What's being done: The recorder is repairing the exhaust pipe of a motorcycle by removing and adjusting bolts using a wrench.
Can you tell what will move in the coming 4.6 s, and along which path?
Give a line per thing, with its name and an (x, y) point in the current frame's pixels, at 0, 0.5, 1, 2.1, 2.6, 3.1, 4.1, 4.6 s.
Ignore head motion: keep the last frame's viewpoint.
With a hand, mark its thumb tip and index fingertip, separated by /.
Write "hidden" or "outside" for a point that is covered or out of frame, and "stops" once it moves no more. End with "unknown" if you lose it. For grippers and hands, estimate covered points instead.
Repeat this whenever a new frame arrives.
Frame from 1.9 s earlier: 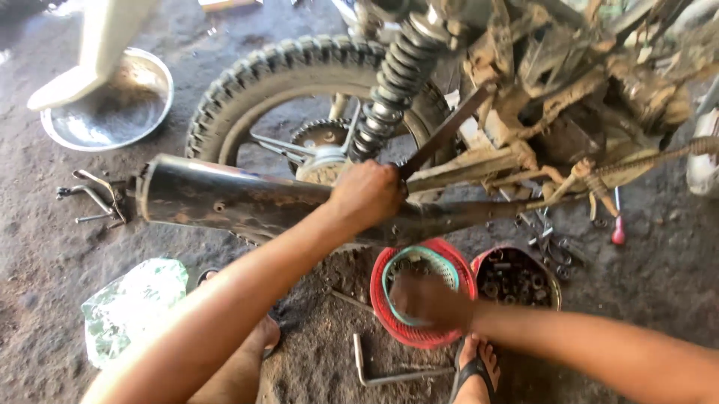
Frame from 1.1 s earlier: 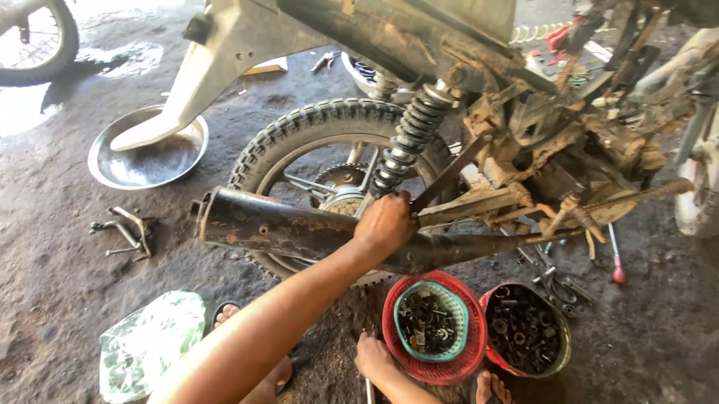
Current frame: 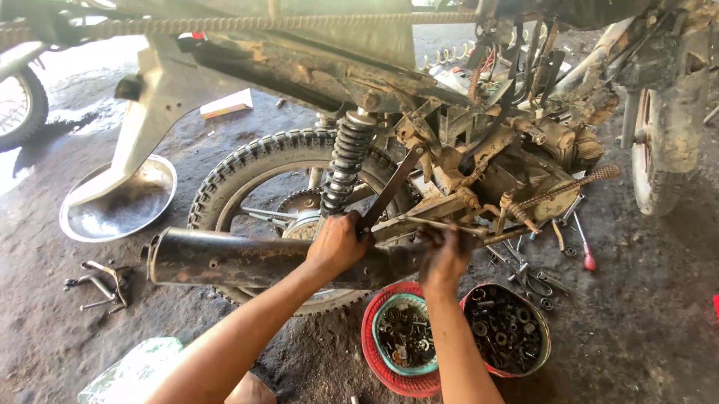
L-shaped metal socket wrench: (436, 224) (382, 225) (393, 206) (391, 206) (390, 227) (403, 200) (393, 231) (401, 211)
right hand: (443, 228)/(437, 226) (405, 220)/(393, 215) (400, 193)/(396, 201) (402, 193)/(399, 189) (419, 218)/(413, 216) (415, 181)/(418, 181) (416, 231)/(406, 226) (413, 204)/(416, 193)

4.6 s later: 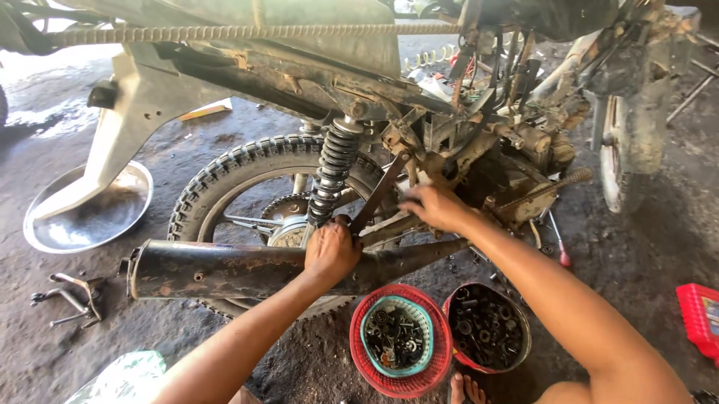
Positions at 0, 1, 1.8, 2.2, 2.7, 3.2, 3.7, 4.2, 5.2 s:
L-shaped metal socket wrench: (391, 217) (384, 231) (391, 211) (391, 206) (390, 201) (414, 201) (412, 208) (408, 214) (385, 235)
left hand: (358, 239)/(344, 232) (357, 238)/(344, 232) (358, 235)/(345, 229) (357, 236)/(346, 231) (359, 237)/(346, 229) (278, 233)/(260, 236) (287, 237)/(250, 255) (284, 232)/(248, 249) (280, 235)/(255, 240)
right hand: (403, 209)/(406, 199) (416, 240)/(403, 215) (424, 200)/(401, 198) (423, 196)/(401, 196) (416, 197)/(397, 193) (434, 211)/(432, 201) (429, 219)/(433, 216) (425, 225)/(423, 214) (397, 242)/(401, 239)

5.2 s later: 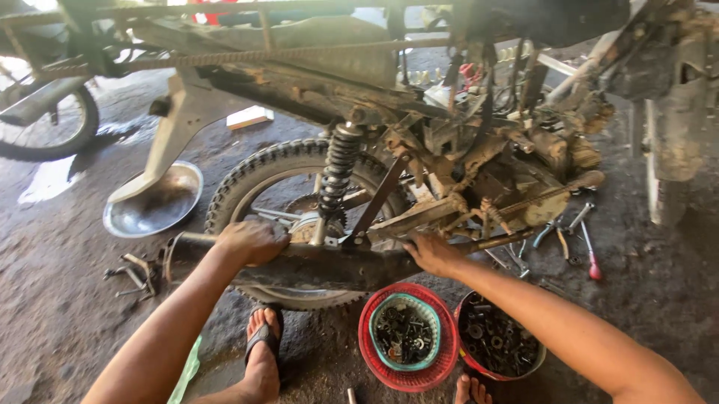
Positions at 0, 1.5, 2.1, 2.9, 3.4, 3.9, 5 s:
L-shaped metal socket wrench: (395, 238) (460, 363) (448, 356) (448, 358) (451, 361) (450, 358) (422, 172)
left hand: (289, 234)/(270, 238) (284, 286)/(279, 242) (286, 287)/(280, 244) (330, 244)/(308, 250) (325, 242)/(313, 244) (319, 239)/(295, 243) (291, 169)/(296, 162)
right hand: (406, 245)/(413, 243) (459, 359)/(454, 341) (446, 358)/(453, 354) (446, 359)/(455, 357) (450, 362)/(458, 358) (448, 358)/(456, 354) (418, 178)/(411, 170)

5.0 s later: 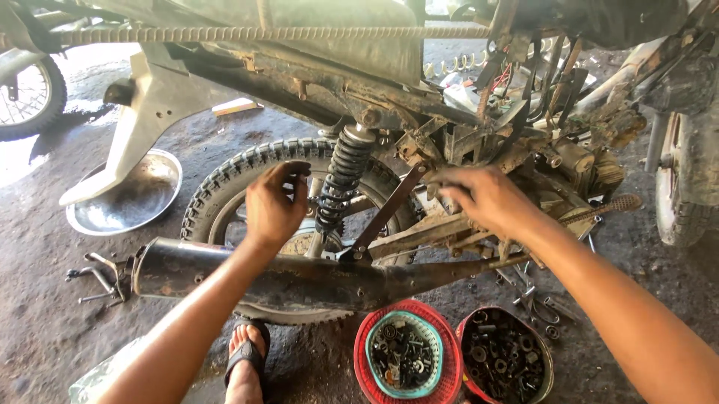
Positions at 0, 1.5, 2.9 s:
L-shaped metal socket wrench: (445, 187) (436, 177) (514, 194)
left hand: (299, 178)/(305, 169) (359, 175)/(348, 174) (338, 251)/(333, 228)
right hand: (441, 194)/(432, 183) (431, 172)/(436, 171) (507, 200)/(519, 191)

